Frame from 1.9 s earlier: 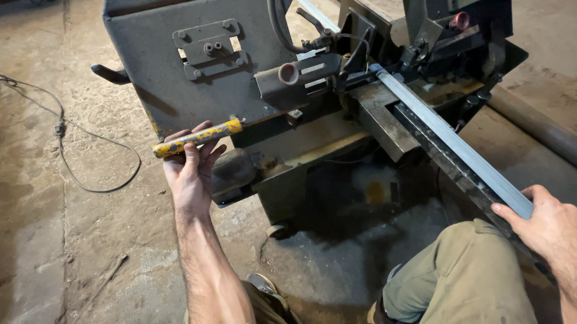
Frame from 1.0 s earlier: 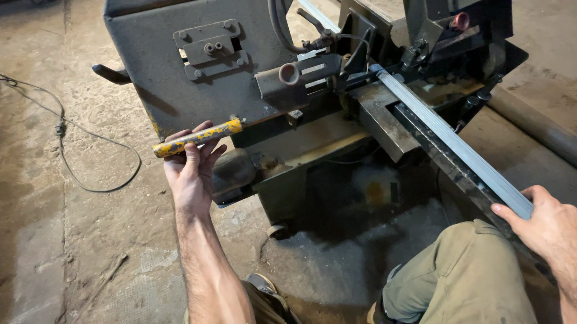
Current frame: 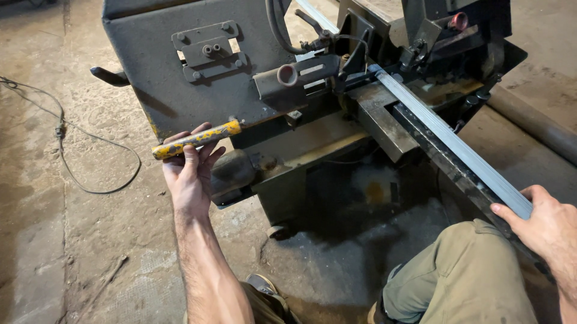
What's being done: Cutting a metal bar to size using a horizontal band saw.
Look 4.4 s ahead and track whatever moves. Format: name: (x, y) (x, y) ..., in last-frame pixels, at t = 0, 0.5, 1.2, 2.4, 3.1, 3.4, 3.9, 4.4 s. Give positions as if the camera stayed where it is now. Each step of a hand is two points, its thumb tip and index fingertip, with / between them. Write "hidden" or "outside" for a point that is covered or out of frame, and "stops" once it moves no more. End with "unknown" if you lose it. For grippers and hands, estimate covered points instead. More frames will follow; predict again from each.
right hand: (494, 208)/(525, 201) (494, 208)/(526, 202) (494, 208)/(525, 201) (478, 197)/(525, 194) (474, 190)/(508, 189) (476, 190)/(510, 192) (482, 193)/(515, 191) (484, 192)/(516, 191)

